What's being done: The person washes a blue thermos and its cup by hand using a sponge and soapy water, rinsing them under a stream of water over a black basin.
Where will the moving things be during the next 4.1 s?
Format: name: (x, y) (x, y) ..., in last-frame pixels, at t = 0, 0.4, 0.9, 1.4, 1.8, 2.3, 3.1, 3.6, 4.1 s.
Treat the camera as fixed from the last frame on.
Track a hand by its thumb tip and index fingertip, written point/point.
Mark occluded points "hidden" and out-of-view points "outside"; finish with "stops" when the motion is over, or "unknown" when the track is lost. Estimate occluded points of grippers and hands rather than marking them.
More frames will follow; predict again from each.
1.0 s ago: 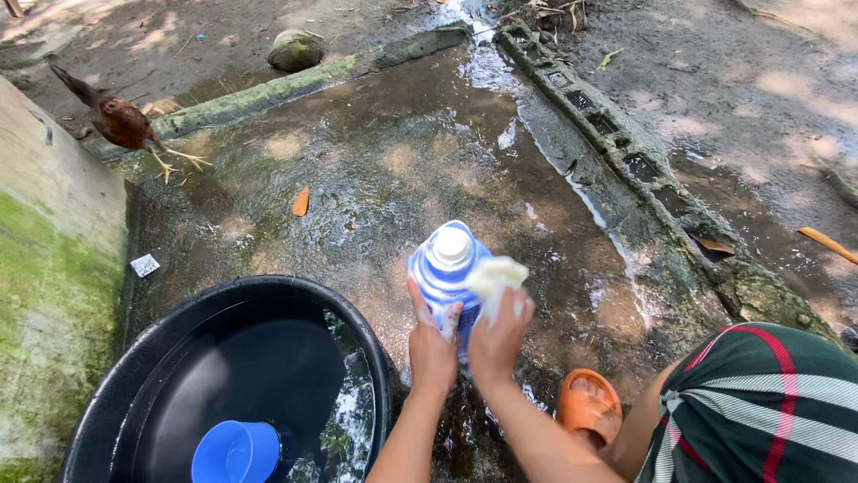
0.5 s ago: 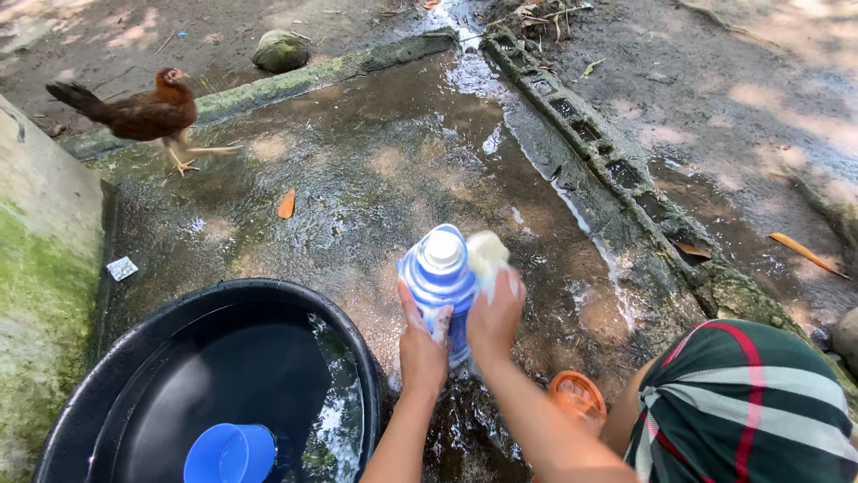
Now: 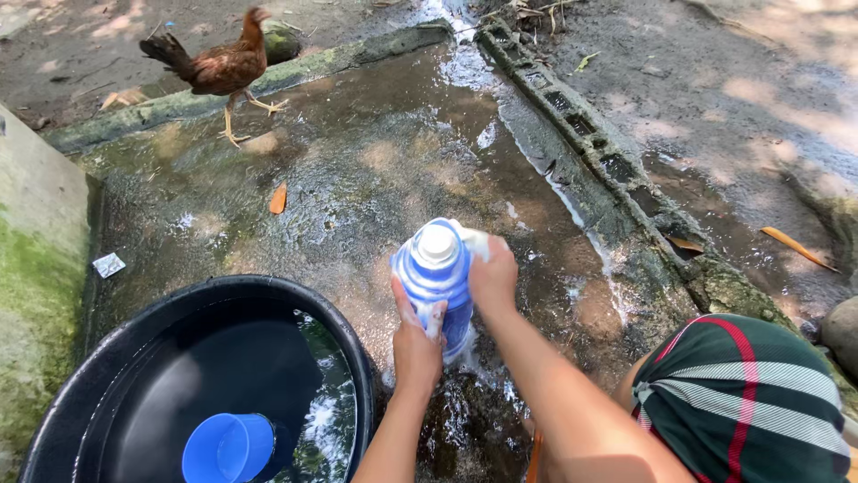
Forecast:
blue thermos with white stopper: (434, 278) (435, 277) (432, 277) (422, 296) (422, 298) (424, 300) (417, 300) (421, 303) (433, 293)
pale yellow soapy sponge: (475, 243) (484, 264) (485, 277) (475, 280) (466, 268) (467, 267) (453, 314) (466, 292) (476, 275)
left hand: (440, 304)/(389, 278) (442, 301)/(387, 273) (438, 305)/(385, 277) (454, 331)/(386, 318) (427, 326)/(371, 307) (446, 296)/(399, 250) (442, 293)/(394, 247) (443, 299)/(401, 248) (441, 290)/(400, 248)
right hand: (480, 261)/(482, 246) (482, 288)/(488, 271) (472, 305)/(481, 283) (477, 314)/(473, 297) (479, 298)/(474, 282) (475, 291)/(475, 279) (457, 334)/(460, 319) (469, 324)/(469, 304) (481, 298)/(477, 279)

